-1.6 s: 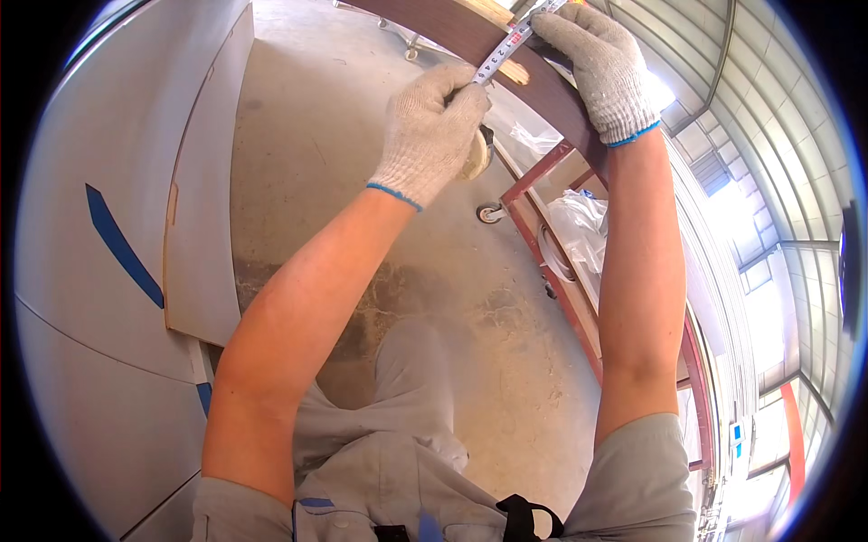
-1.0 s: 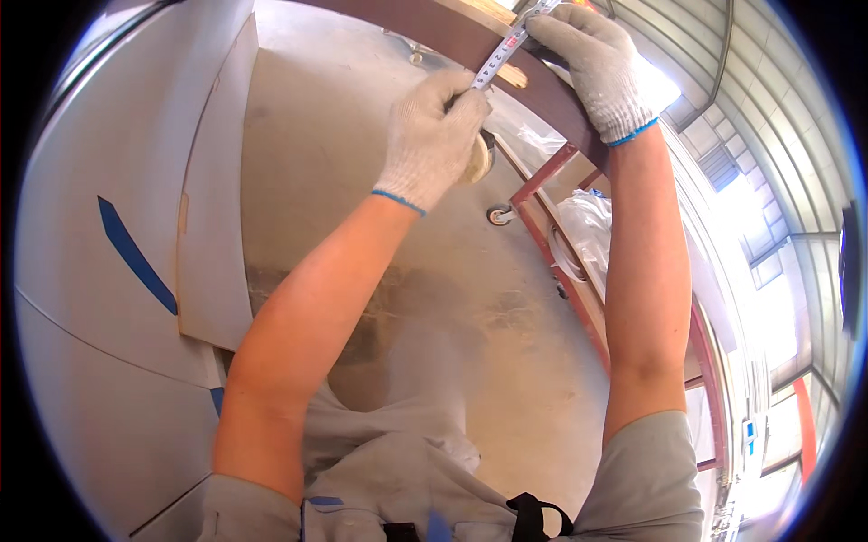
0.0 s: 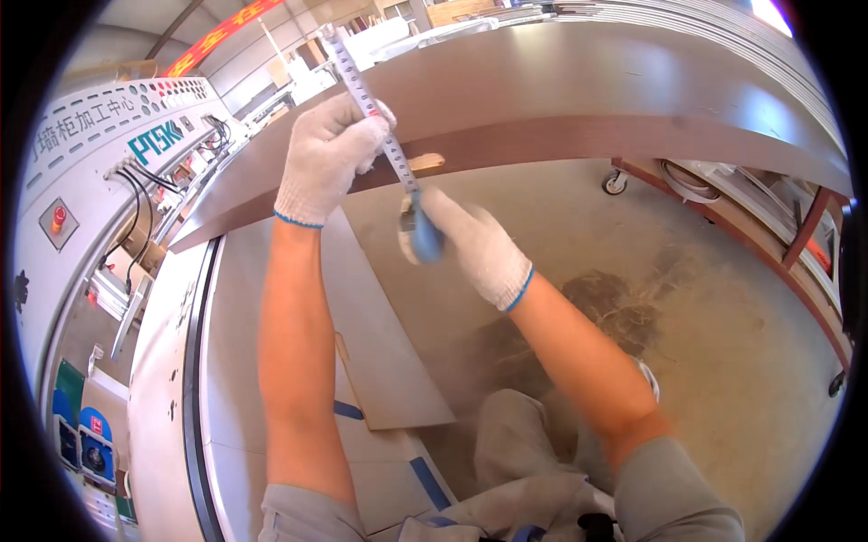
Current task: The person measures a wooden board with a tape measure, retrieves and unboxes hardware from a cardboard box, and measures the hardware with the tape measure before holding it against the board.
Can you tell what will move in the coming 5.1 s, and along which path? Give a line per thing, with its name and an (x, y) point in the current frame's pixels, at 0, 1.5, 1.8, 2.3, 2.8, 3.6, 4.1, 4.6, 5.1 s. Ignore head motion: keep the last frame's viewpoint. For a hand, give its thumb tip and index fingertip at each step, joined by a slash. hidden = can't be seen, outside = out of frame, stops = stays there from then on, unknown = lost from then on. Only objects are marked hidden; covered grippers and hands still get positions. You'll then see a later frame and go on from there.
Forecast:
blue and white tape measure: (420, 228) (457, 274) stops
left hand: (378, 118)/(385, 119) (398, 111)/(395, 125) (400, 109)/(389, 132) stops
right hand: (423, 209)/(411, 220) (442, 229)/(433, 252) (443, 229)/(433, 251) stops

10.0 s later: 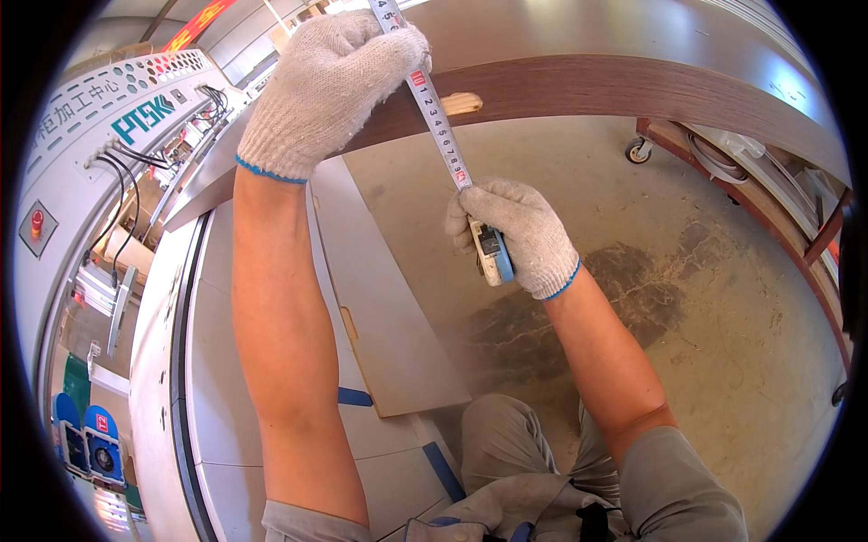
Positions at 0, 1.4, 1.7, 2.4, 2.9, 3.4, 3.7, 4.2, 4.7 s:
blue and white tape measure: (491, 251) (612, 257) (606, 258) (523, 239) (470, 234) (472, 233) (472, 234) (478, 237) (483, 236)
left hand: (417, 35)/(413, 60) outside/(355, 10) outside/(359, 9) (396, 2)/(424, 29) (432, 34)/(438, 41) (426, 25)/(435, 49) (426, 30)/(433, 56) (422, 27)/(428, 51) (424, 22)/(429, 51)
right hand: (470, 191)/(459, 219) (642, 159)/(601, 207) (652, 150)/(596, 204) (516, 159)/(496, 202) (472, 160)/(458, 178) (462, 144)/(445, 149) (459, 148)/(443, 151) (460, 147)/(444, 148) (464, 145)/(447, 144)

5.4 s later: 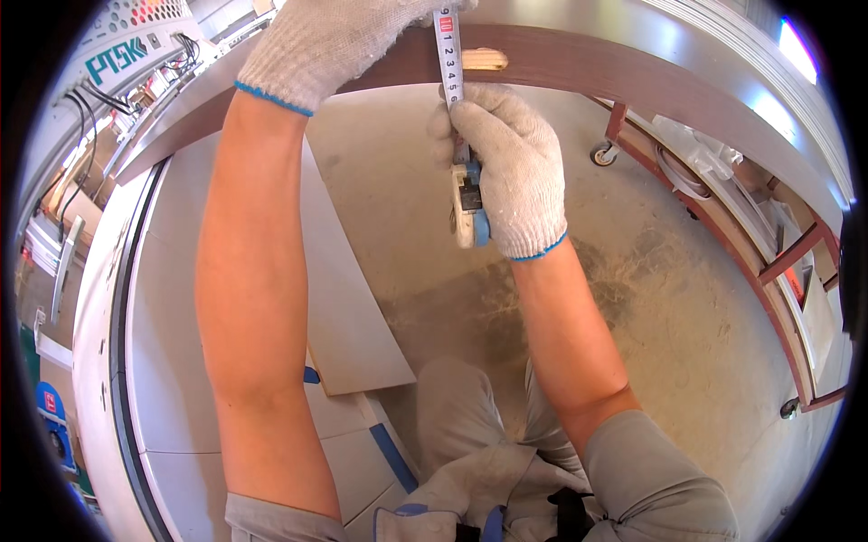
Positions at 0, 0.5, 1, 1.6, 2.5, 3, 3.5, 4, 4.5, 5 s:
blue and white tape measure: (469, 202) (468, 202) (470, 202) (468, 202) (470, 214) (470, 214) (471, 215) (469, 215) (457, 224) (480, 345)
left hand: outside/(451, 7) outside/(448, 7) outside/(450, 6) outside/(455, 6) outside/(453, 9) outside/(457, 9) outside/(457, 9) outside/(451, 8) outside outside
right hand: (463, 109)/(443, 110) (461, 107)/(442, 108) (464, 106)/(444, 107) (466, 105)/(446, 102) (470, 125)/(452, 116) (472, 124)/(454, 114) unknown

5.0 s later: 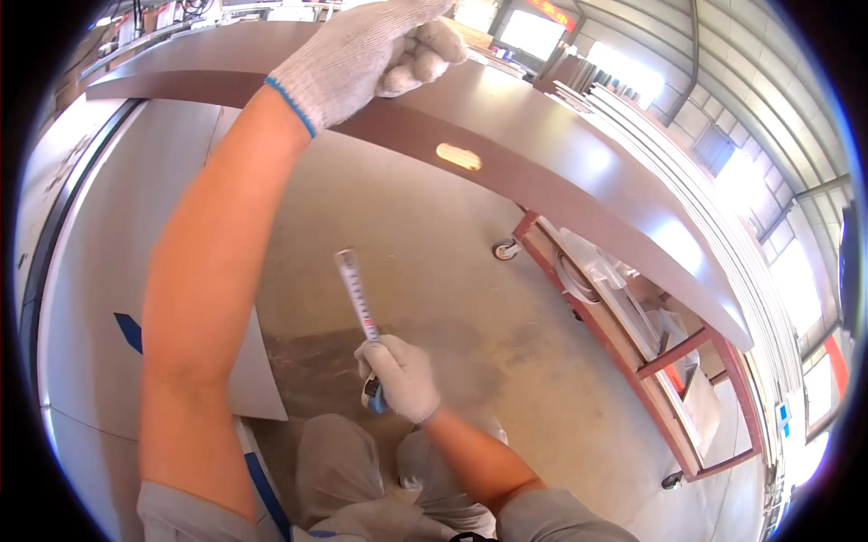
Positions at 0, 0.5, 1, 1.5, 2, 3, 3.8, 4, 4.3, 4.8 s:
blue and white tape measure: (374, 389) (369, 390) (366, 389) (364, 390) (370, 365) (447, 313) stops
left hand: outside/(445, 56) (455, 10)/(451, 65) (462, 15)/(454, 66) (463, 17)/(454, 65) (469, 30)/(459, 70) (560, 173)/(547, 172) (562, 175)/(551, 172) (563, 180)/(553, 176) (554, 177)/(540, 174) (563, 178)/(549, 173)
right hand: (374, 341)/(363, 353) (347, 361)/(360, 367) (341, 359)/(354, 363) (341, 360)/(354, 364) (377, 330)/(375, 336) (467, 277)/(448, 282) stops

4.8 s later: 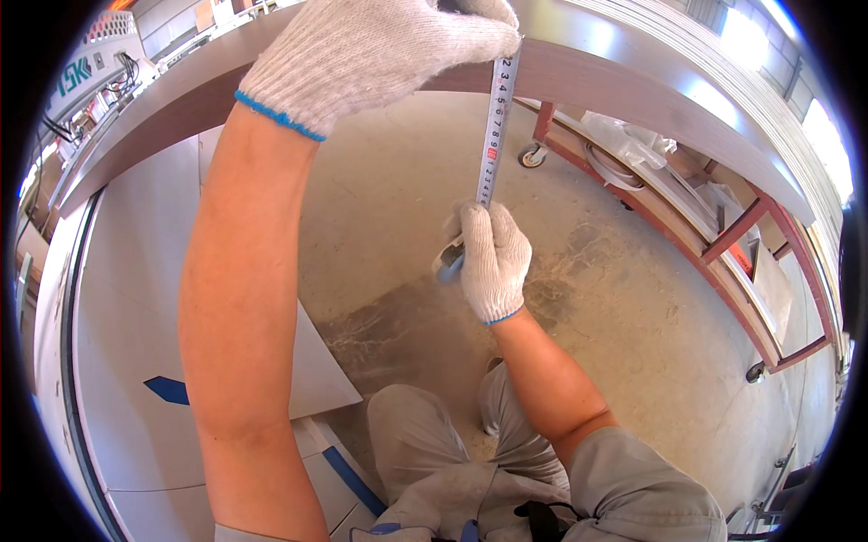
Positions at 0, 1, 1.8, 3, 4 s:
blue and white tape measure: (450, 260) (456, 218) (395, 105) (390, 213) (410, 196)
left hand: (522, 36)/(503, 39) outside (403, 4)/outside (369, 150)/(385, 156) (389, 131)/(398, 138)
right hand: (471, 208)/(455, 216) (454, 101)/(447, 118) outside/(387, 5) (353, 14)/(341, 25) (383, 13)/(372, 25)

